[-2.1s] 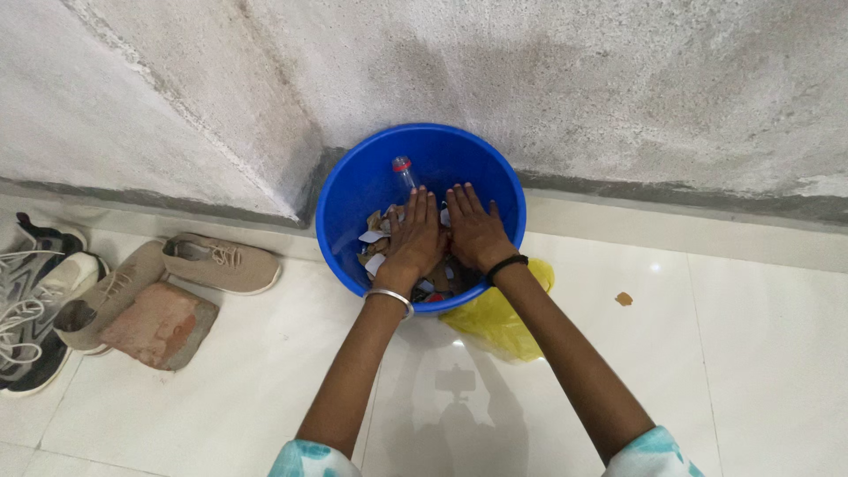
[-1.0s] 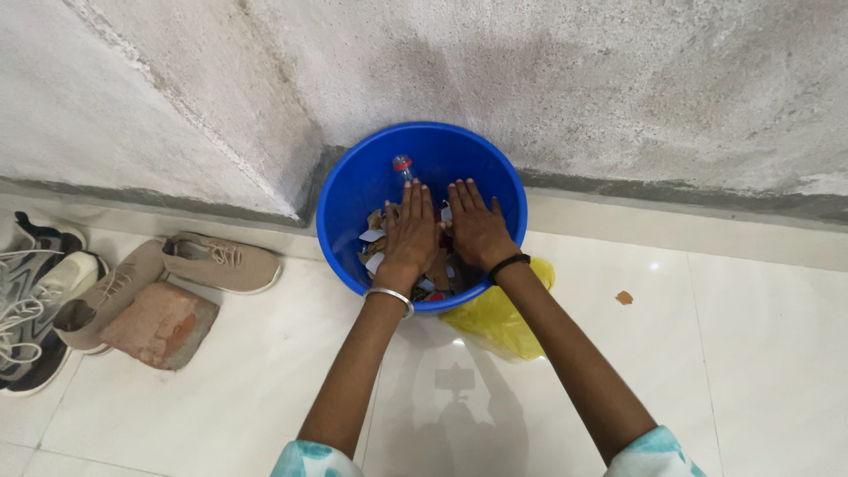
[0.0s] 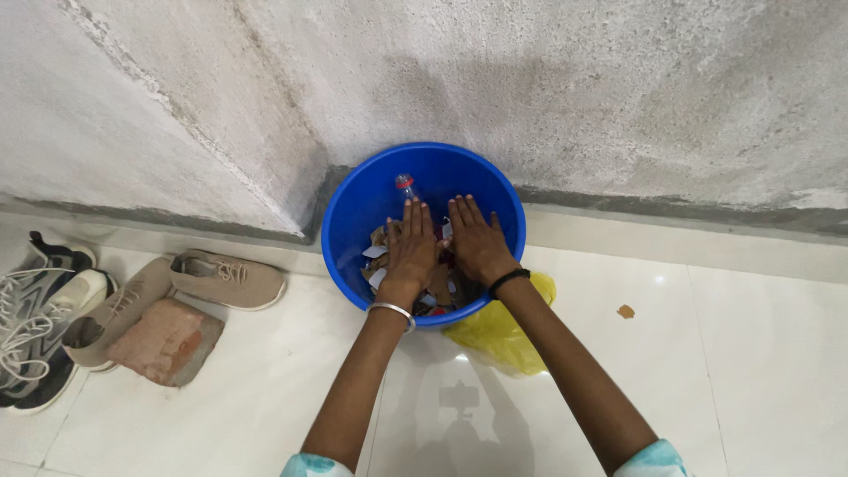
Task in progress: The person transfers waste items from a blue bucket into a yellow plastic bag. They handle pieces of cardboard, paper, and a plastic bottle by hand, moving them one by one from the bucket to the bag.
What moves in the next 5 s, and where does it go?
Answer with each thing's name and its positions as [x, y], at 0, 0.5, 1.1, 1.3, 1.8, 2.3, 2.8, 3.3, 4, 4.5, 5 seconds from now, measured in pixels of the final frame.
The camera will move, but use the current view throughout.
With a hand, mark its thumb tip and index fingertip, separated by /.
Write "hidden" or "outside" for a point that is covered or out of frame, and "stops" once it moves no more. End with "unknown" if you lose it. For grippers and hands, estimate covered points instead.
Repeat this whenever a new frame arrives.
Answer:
left hand: [448, 240]/[422, 204] [446, 241]/[422, 205] [448, 239]/[421, 206] [447, 239]/[421, 205] [447, 240]/[421, 206] [447, 240]/[421, 206] [447, 240]/[419, 207] [444, 241]/[419, 207] [445, 242]/[421, 207] [494, 239]/[478, 213] [527, 345]/[533, 311]
right hand: [449, 241]/[453, 203] [446, 241]/[452, 203] [447, 240]/[451, 204] [449, 241]/[451, 203] [446, 242]/[451, 204] [447, 242]/[451, 206] [445, 242]/[451, 205] [445, 242]/[451, 206] [447, 242]/[451, 202] [545, 201]/[533, 176] [534, 323]/[562, 307]

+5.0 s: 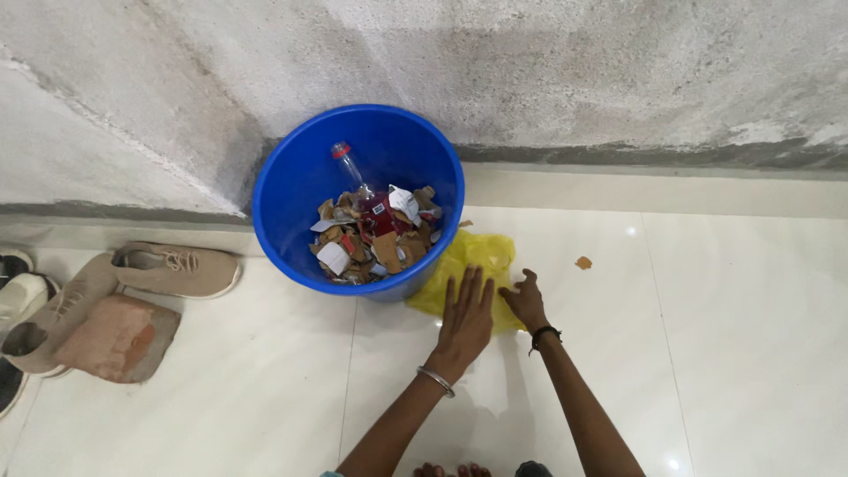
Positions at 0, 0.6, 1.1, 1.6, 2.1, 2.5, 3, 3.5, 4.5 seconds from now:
yellow plastic bag: [474, 272] [489, 259] [551, 250] [566, 263] [533, 262] [534, 251] [545, 257] [525, 260] [529, 263]
left hand: [487, 311]/[490, 277] [475, 310]/[451, 261] [508, 278]/[478, 233] [493, 225]/[503, 223] [488, 272]/[475, 229] [492, 269]/[479, 227] [486, 268]/[484, 236] [470, 256]/[461, 216] [475, 253]/[459, 227]
right hand: [499, 288]/[527, 269] [537, 266]/[525, 261] [557, 260]/[551, 255] [625, 261]/[638, 254] [584, 274]/[593, 261] [572, 273]/[600, 223] [498, 247]/[509, 241] [500, 301]/[507, 263] [522, 234]/[511, 230]

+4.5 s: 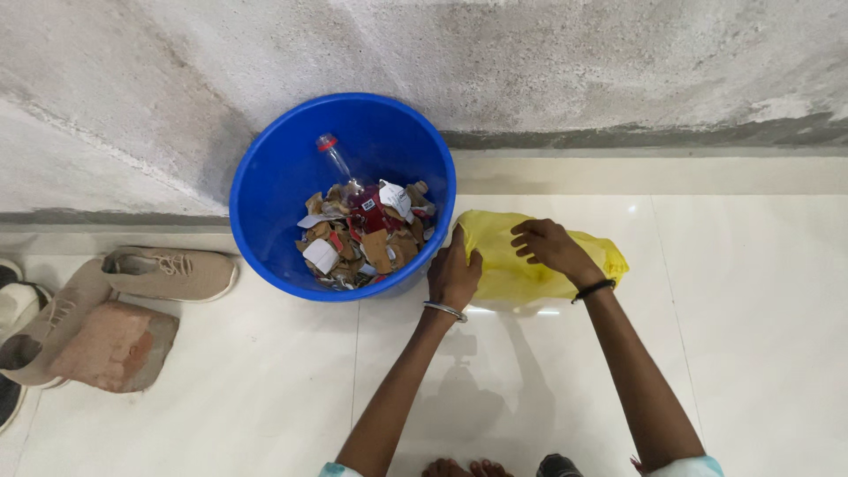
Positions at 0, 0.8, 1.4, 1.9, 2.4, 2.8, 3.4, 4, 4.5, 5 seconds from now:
blue plastic bucket: [342, 197] [342, 197] [342, 197] [342, 197] [342, 197] [342, 197] [342, 197] [381, 212] [374, 204] [386, 206]
clear plastic bottle with red label: [359, 192] [344, 185] [555, 192] [543, 262] [524, 258] stops
brown cardboard piece: [376, 249] [376, 249] [376, 249] [376, 249] [376, 249] [376, 249] [376, 249] [401, 215] [520, 206] [518, 252]
left hand: [478, 253]/[460, 225] [476, 260]/[471, 253] [475, 238]/[476, 230] [476, 237]/[473, 228] [487, 258]/[481, 223] [274, 245]/[252, 201] [315, 249]/[312, 220] [294, 224]/[275, 188] [286, 233]/[250, 168] [308, 230]/[273, 171]
right hand: [527, 231]/[516, 226] [335, 193]/[317, 160] [550, 208]/[604, 190] [508, 265]/[496, 247] [534, 219]/[519, 209] [398, 227]/[387, 218] [406, 229]/[388, 219] [413, 211]/[405, 190] [536, 213]/[542, 199] [545, 239]/[546, 224]

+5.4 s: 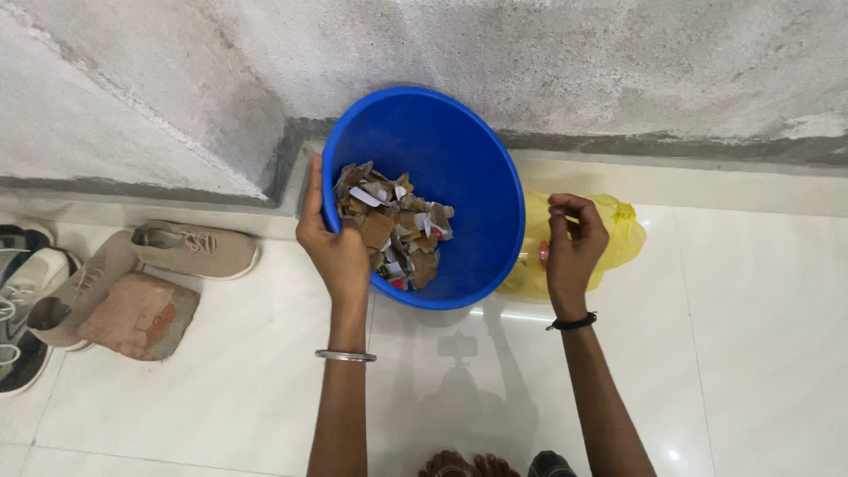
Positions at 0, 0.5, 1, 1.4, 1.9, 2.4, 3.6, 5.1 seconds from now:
blue plastic bucket: [423, 199] [420, 206] [417, 207] [428, 205] [429, 207] [431, 218] [430, 212] [431, 219]
brown and white cardboard scrap: hidden hidden [437, 239] [549, 212] [540, 258] hidden hidden hidden
left hand: [345, 219]/[319, 153] [347, 221]/[319, 163] [348, 222]/[318, 163] [360, 223]/[332, 157] [361, 214]/[333, 156] [372, 224]/[342, 163] [366, 214]/[340, 160] [375, 226]/[349, 164]
right hand: [556, 212]/[552, 202] [429, 259]/[424, 247] [450, 235]/[449, 225] [572, 206]/[570, 201] [545, 253]/[543, 239] [437, 236]/[428, 223] [570, 221]/[567, 215] [463, 229]/[457, 227]

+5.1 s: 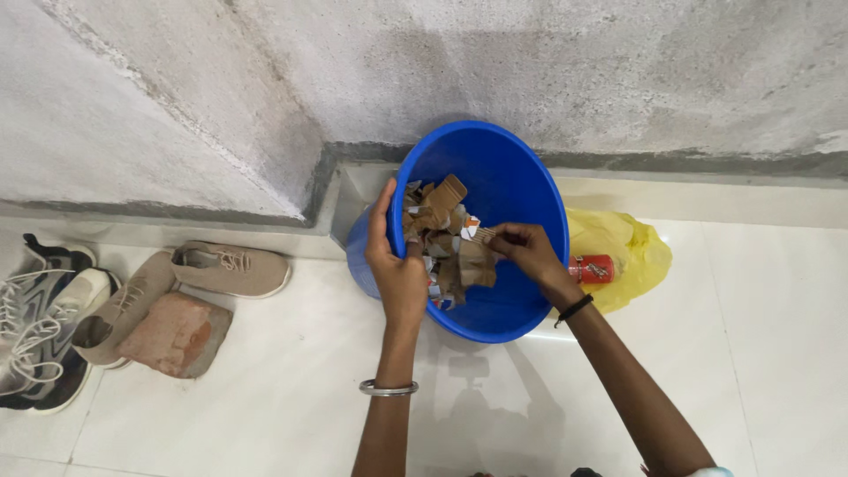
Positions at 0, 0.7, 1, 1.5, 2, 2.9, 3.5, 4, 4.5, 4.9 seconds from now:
large torn cardboard piece: [477, 258] [526, 260] [595, 227] [575, 270] hidden hidden hidden hidden hidden hidden
brown cardboard piece with pale end: hidden hidden hidden hidden hidden [542, 218] [599, 293] stops
rectangular brown cardboard piece: [445, 195] [445, 195] [445, 195] [445, 195] [445, 195] [445, 195] [445, 195] [445, 195] [445, 195] [433, 215]
left hand: [416, 238]/[395, 179] [426, 235]/[418, 172] [424, 234]/[420, 170] [409, 234]/[394, 174] [415, 239]/[400, 175] [404, 232]/[382, 176] [397, 234]/[374, 176] [416, 241]/[396, 180] [412, 244]/[397, 182] [413, 249]/[401, 182]
right hand: [492, 242]/[486, 240] [526, 243]/[526, 225] [607, 221]/[606, 218] [582, 272]/[583, 249] [566, 237]/[575, 227] [569, 222]/[566, 219] [629, 244]/[613, 226] [515, 245]/[502, 235] [453, 222]/[461, 197] [440, 234]/[450, 210]

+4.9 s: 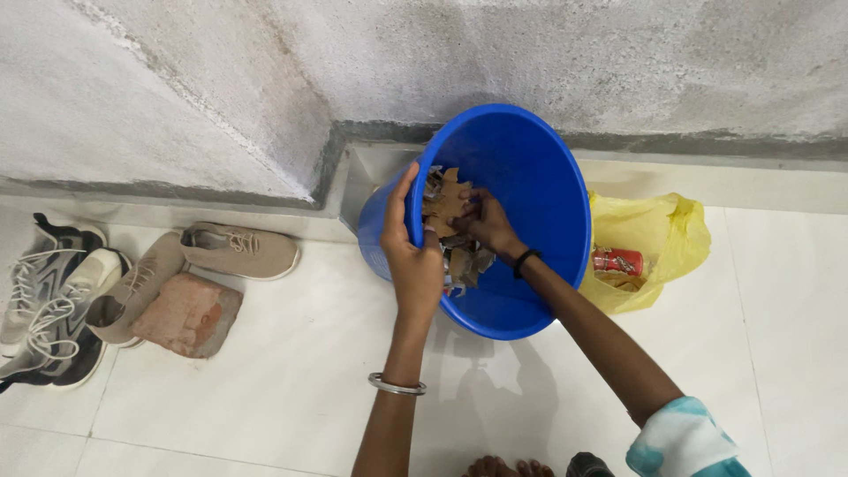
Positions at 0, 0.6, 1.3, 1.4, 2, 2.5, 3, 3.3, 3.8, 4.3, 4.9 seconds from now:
rectangular brown cardboard piece: [453, 201] [664, 215] hidden hidden hidden hidden hidden hidden hidden hidden hidden
white paper scrap: hidden hidden hidden hidden hidden [499, 206] [644, 209] hidden hidden hidden hidden
crumpled white paper piece: hidden hidden hidden hidden hidden hidden hidden hidden hidden [472, 205] [568, 225]
left hand: [429, 236]/[417, 165] [427, 224]/[413, 162] [440, 221]/[421, 160] [437, 222]/[421, 160] [428, 232]/[416, 167] [426, 216]/[407, 163] [438, 213]/[419, 159] [441, 218]/[424, 161] [430, 230]/[414, 167] [433, 236]/[423, 167] [426, 221]/[411, 162]
right hand: [454, 221]/[464, 196] [658, 211]/[655, 206] [604, 222]/[591, 217] [568, 223]/[558, 215] [461, 221]/[462, 198] [518, 211]/[517, 207] [655, 217]/[658, 208] [653, 226]/[656, 216] [521, 230]/[514, 215] [473, 232]/[476, 195] [567, 230]/[561, 210]

